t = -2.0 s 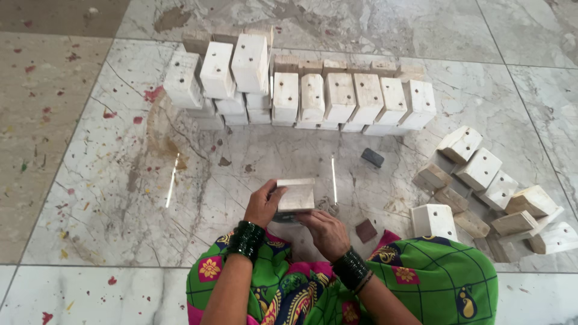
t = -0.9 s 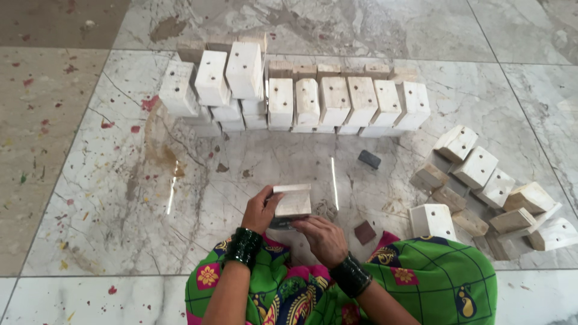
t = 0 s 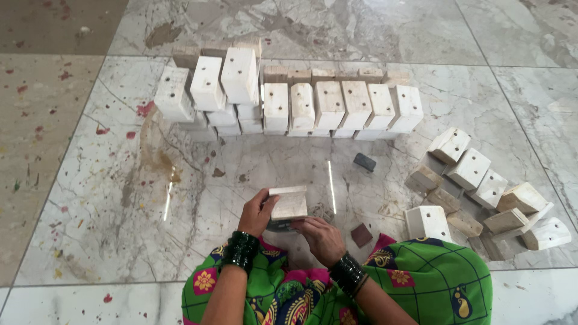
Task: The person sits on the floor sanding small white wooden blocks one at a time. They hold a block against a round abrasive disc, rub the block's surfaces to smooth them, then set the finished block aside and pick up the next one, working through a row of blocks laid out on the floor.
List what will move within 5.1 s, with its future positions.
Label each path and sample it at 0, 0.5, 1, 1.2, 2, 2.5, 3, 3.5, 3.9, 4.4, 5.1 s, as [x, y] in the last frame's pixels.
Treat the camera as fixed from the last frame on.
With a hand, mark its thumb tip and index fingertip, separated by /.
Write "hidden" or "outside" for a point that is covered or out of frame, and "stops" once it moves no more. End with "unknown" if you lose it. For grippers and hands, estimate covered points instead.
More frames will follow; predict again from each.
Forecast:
round green abrasive disc: [288, 226] [286, 229] [285, 231] [284, 233] [284, 231] [283, 229] [280, 235] [280, 235] [279, 238] [281, 242] [285, 246]
left hand: [276, 198]/[275, 194] [276, 199]/[276, 195] [276, 198]/[275, 195] [275, 199]/[274, 195] [275, 200]/[274, 196] [273, 199]/[273, 195] [273, 199]/[272, 197] [274, 199]/[273, 197] [272, 199]/[272, 196] [292, 224]/[282, 183] [293, 221]/[284, 183]
right hand: [302, 233]/[295, 227] [296, 240]/[291, 230] [295, 242]/[292, 229] [295, 244]/[292, 230] [291, 245]/[290, 231] [288, 243]/[289, 231] [285, 248]/[286, 234] [283, 250]/[284, 236] [282, 257]/[278, 237] [280, 266]/[272, 244] [287, 278]/[275, 257]

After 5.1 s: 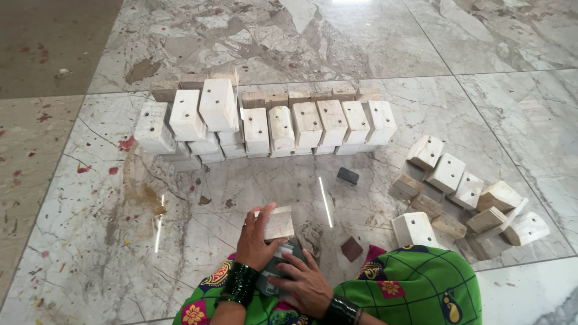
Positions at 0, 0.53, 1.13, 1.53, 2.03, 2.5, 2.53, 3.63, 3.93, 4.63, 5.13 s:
round green abrasive disc: [279, 268] [291, 243] [289, 235] [290, 231] [292, 232] [291, 236] [291, 238] [291, 242] [291, 246] stops
left hand: [284, 241]/[271, 204] [286, 230]/[265, 199] [263, 220]/[254, 199] [263, 223]/[254, 195] [262, 223]/[256, 197] [262, 223]/[253, 197] [262, 223]/[253, 198] [261, 225]/[253, 200] [262, 224]/[253, 198] [266, 224]/[264, 203] [271, 227]/[272, 207]
right hand: [284, 301]/[269, 281] [289, 276]/[281, 254] [291, 266]/[277, 244] [288, 260]/[279, 240] [297, 249]/[279, 232] [297, 262]/[280, 243] [297, 264]/[281, 246] [280, 277]/[276, 244] [287, 270]/[273, 243] [292, 265]/[276, 254] [295, 269]/[276, 261]

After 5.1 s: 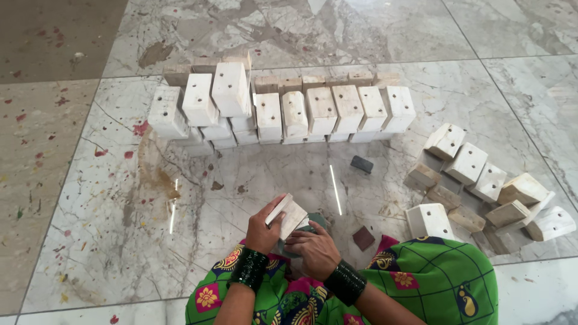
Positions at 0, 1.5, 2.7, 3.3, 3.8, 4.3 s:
white wooden block: [287, 215] [288, 217] [289, 218] [291, 218] [292, 218] [268, 209]
round green abrasive disc: [303, 235] [299, 237] [298, 240] [297, 238] [299, 240] [292, 227]
left hand: [282, 213]/[284, 194] [284, 215]/[285, 198] [286, 215]/[287, 200] [287, 215]/[288, 200] [287, 215]/[288, 200] [260, 205]/[256, 186]
right hand: [305, 256]/[287, 247] [298, 260]/[285, 251] [294, 263]/[283, 253] [295, 261]/[284, 253] [296, 262]/[287, 255] [298, 248]/[277, 237]

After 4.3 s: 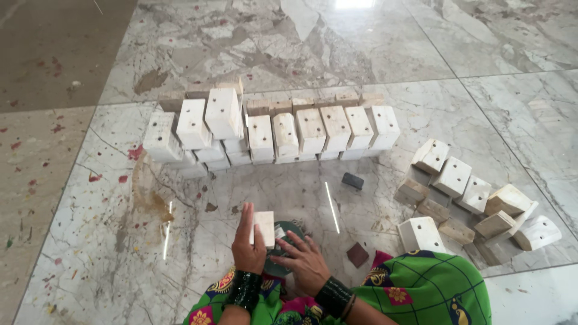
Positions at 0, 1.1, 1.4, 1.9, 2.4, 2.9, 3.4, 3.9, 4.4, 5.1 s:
white wooden block: [262, 228] [250, 204] [253, 208] [249, 207] [248, 208] [248, 205] [249, 199] [253, 201] [258, 201] [258, 202]
round green abrasive disc: [287, 246] [273, 199] [274, 199] [278, 218] [271, 226] [271, 227] [275, 224] [277, 223] [272, 217] [268, 225]
left hand: [255, 225]/[250, 206] [245, 205]/[248, 187] [249, 202]/[249, 189] [245, 196]/[243, 190] [242, 196]/[241, 190] [241, 189]/[241, 175] [242, 182]/[236, 162] [261, 179]/[246, 179] [269, 181]/[252, 185] [269, 176]/[256, 186]
right hand: [294, 268]/[272, 257] [270, 212]/[256, 191] [267, 207]/[256, 191] [278, 230]/[260, 214] [272, 238]/[254, 226] [274, 240]/[252, 225] [284, 236]/[261, 224] [280, 234]/[264, 231] [280, 228]/[261, 230] [280, 233]/[260, 237]

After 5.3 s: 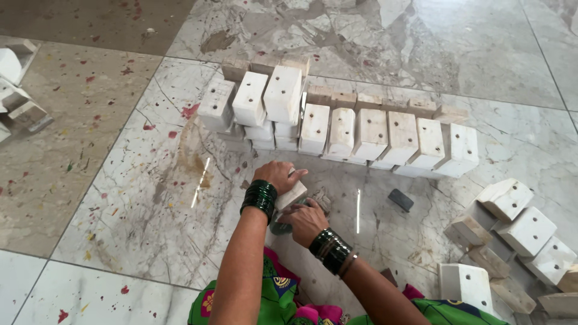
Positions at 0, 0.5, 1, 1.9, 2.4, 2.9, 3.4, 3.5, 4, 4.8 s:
right hand: [299, 228]/[280, 222] [296, 228]/[279, 220] [298, 227]/[280, 219] [300, 219]/[284, 214] [305, 224]/[286, 214] [296, 227]/[280, 218] [292, 232]/[277, 222] [299, 240]/[281, 230] [289, 242]/[277, 235] [291, 234]/[277, 225]

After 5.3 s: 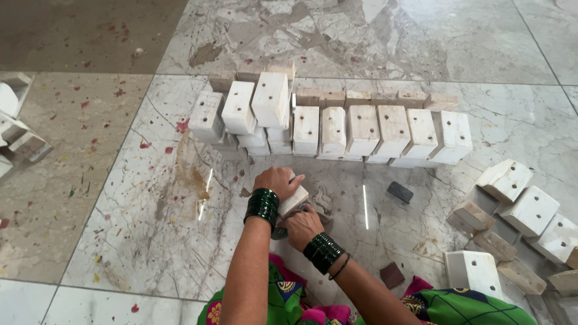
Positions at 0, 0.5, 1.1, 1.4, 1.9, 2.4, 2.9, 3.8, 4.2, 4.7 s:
white wooden block: [291, 196] [291, 195] [278, 208] [278, 209] [287, 208] [289, 204] [293, 195] [299, 200] [297, 204] [298, 210]
round green abrasive disc: [294, 221] [320, 245] [302, 222] [302, 222] [324, 222] [336, 261] stops
left hand: [302, 177]/[287, 183] [303, 175]/[288, 180] [287, 188]/[274, 190] [284, 190]/[272, 192] [291, 188]/[278, 193] [295, 182]/[281, 188] [300, 175]/[286, 181] [309, 182]/[297, 184] [309, 186]/[296, 187] [310, 191]/[296, 193]
right hand: [294, 232]/[280, 227] [328, 253]/[308, 234] [309, 227]/[307, 215] [310, 225]/[305, 215] [343, 232]/[330, 218] [318, 280]/[316, 242] [294, 243]/[293, 214] [291, 229]/[288, 212] [314, 266]/[319, 231] [316, 283]/[322, 240]

